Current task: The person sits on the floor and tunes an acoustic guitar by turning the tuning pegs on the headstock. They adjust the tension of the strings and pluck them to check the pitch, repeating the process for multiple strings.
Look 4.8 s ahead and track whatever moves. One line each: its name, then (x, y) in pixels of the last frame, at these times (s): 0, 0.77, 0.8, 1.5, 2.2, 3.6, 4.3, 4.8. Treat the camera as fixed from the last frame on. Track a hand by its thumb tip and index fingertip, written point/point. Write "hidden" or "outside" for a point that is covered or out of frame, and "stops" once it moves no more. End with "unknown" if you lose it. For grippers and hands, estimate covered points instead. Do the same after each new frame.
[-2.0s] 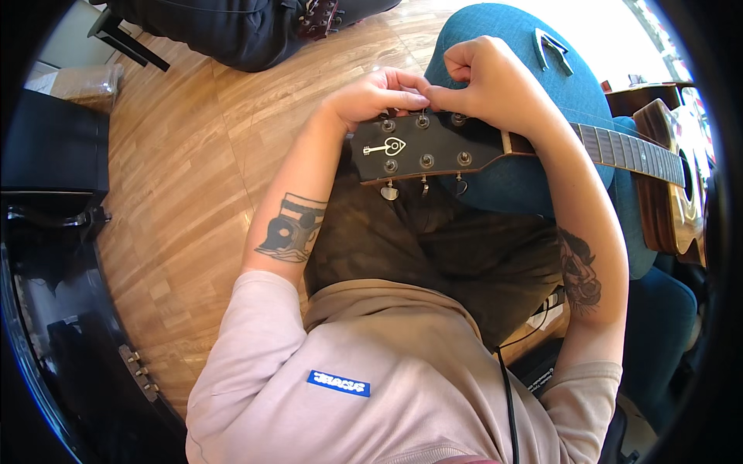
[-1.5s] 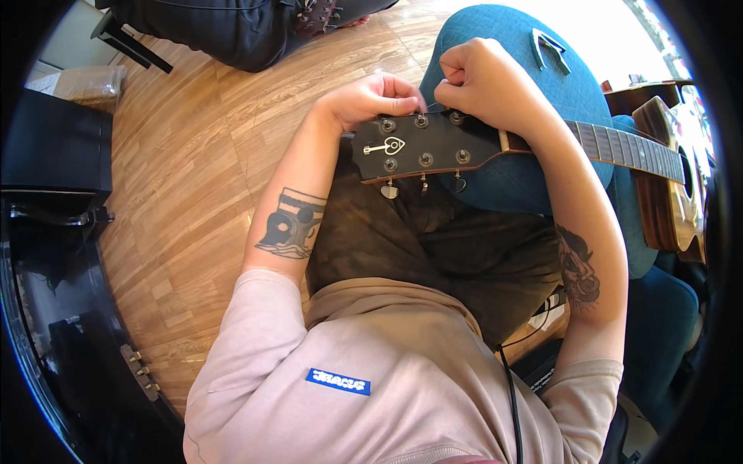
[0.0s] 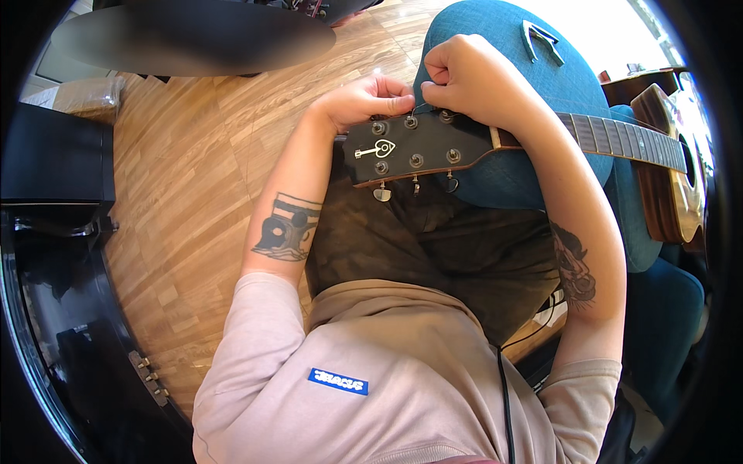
left hand: (411, 111)/(415, 112) (419, 105)/(418, 102) (418, 105)/(419, 103) (407, 107)/(398, 105) (418, 106)/(420, 92) (415, 101)/(424, 106) (404, 103)/(403, 98) (424, 99)/(426, 96)
right hand: (433, 85)/(464, 81) (428, 85)/(459, 79) (429, 85)/(459, 79) (431, 90)/(449, 83) (427, 90)/(445, 81) (432, 85)/(463, 79) (429, 81)/(460, 79) (419, 80)/(457, 79)

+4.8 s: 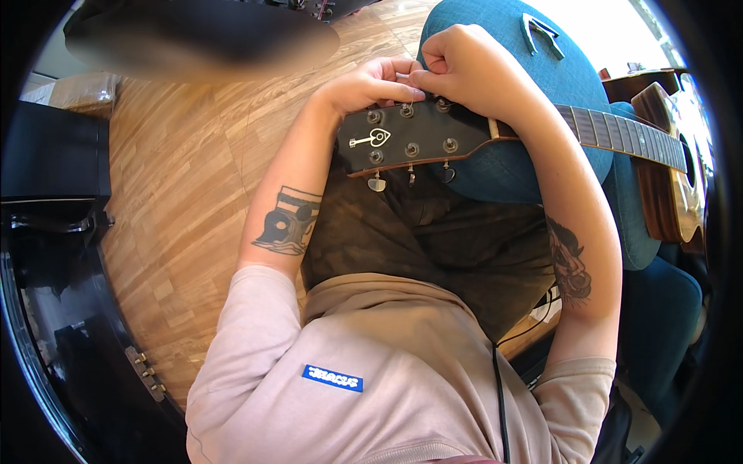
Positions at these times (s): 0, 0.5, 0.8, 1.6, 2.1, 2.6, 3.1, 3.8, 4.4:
left hand: (423, 91)/(424, 88) (395, 100)/(407, 96) (403, 99)/(412, 98) (406, 101)/(404, 99) (408, 97)/(415, 85) (406, 96)/(421, 85) (411, 94)/(429, 88) (405, 92)/(403, 92) (406, 96)/(417, 96)

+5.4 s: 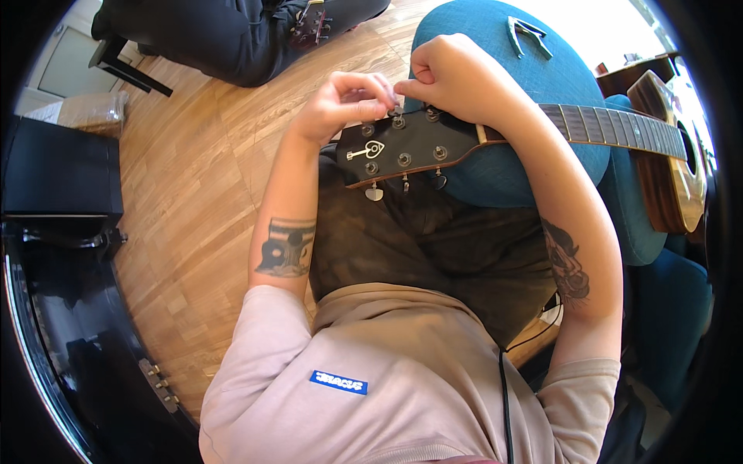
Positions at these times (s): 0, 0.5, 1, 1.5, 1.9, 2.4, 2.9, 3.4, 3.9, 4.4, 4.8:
acoustic guitar: (411, 140) (406, 141) (398, 142) (388, 141) (388, 138) (386, 140) (389, 142) (400, 142) stops
left hand: (381, 114)/(394, 105) (389, 125)/(393, 115) (383, 129)/(388, 109) (370, 113)/(380, 104) (389, 105)/(400, 99) (385, 105)/(400, 102) (373, 114)/(382, 100) (406, 108)/(419, 101) (397, 116)/(394, 116) (396, 109)/(401, 100) (379, 115)/(390, 112)
right hand: (402, 84)/(443, 78) (398, 86)/(436, 80) (400, 91)/(427, 81) (399, 89)/(420, 81) (398, 83)/(415, 80) (396, 82)/(412, 79) (400, 85)/(415, 81) (413, 93)/(421, 84) (405, 89)/(432, 85) stops

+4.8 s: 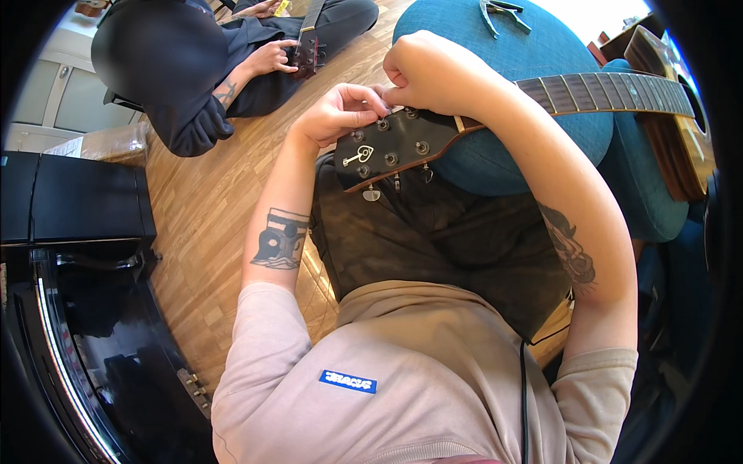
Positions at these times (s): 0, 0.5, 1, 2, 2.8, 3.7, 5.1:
left hand: (373, 116)/(384, 112) (395, 104)/(406, 95) (382, 111)/(397, 107) (398, 107)/(408, 104) (386, 108)/(379, 112) (388, 108)/(403, 102) (387, 106)/(402, 102)

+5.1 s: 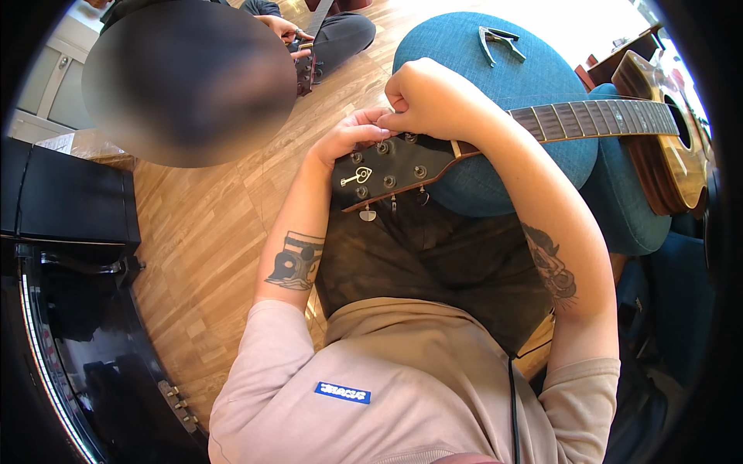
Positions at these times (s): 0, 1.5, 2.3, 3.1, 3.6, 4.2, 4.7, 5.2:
left hand: (382, 130)/(396, 126) (376, 142)/(381, 134) (384, 132)/(393, 129) (380, 135)/(383, 122) (390, 134)/(395, 119) (379, 151)/(384, 140) (375, 148)/(384, 138) (378, 138)/(386, 129)
right hand: (383, 120)/(421, 109) (395, 125)/(420, 113) (394, 120)/(420, 109) (394, 123)/(421, 107) (404, 132)/(431, 116) (402, 141)/(392, 141) (401, 133)/(401, 128) (392, 125)/(414, 118)

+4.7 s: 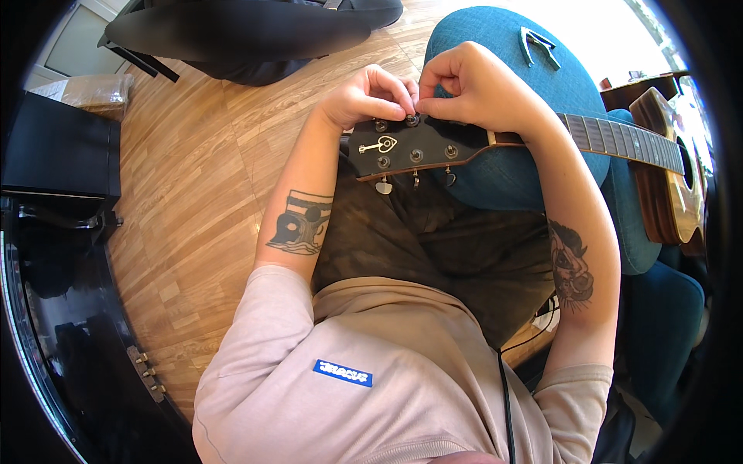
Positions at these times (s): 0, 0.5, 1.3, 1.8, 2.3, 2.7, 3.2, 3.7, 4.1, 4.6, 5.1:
acoustic guitar: (423, 139) (421, 138) (417, 139) (412, 135) (409, 135) (407, 136) (406, 135) (405, 134) (404, 135) stops
left hand: (397, 120)/(408, 112) (401, 110)/(410, 104) (396, 108)/(408, 105) (401, 101)/(413, 103) (398, 106)/(406, 96) (394, 107)/(410, 99) (393, 107)/(402, 105) (381, 108)/(391, 98) (400, 100)/(414, 91) (398, 106)/(393, 104) (400, 108)/(406, 102)
right hand: (432, 109)/(432, 105) (423, 100)/(447, 98) (424, 99)/(463, 94) (423, 99)/(457, 93) (420, 100)/(453, 92) (422, 101)/(452, 93) (423, 102)/(453, 92) (417, 101)/(450, 92) (418, 102)/(450, 94) (419, 101)/(449, 94) (421, 107)/(452, 95)

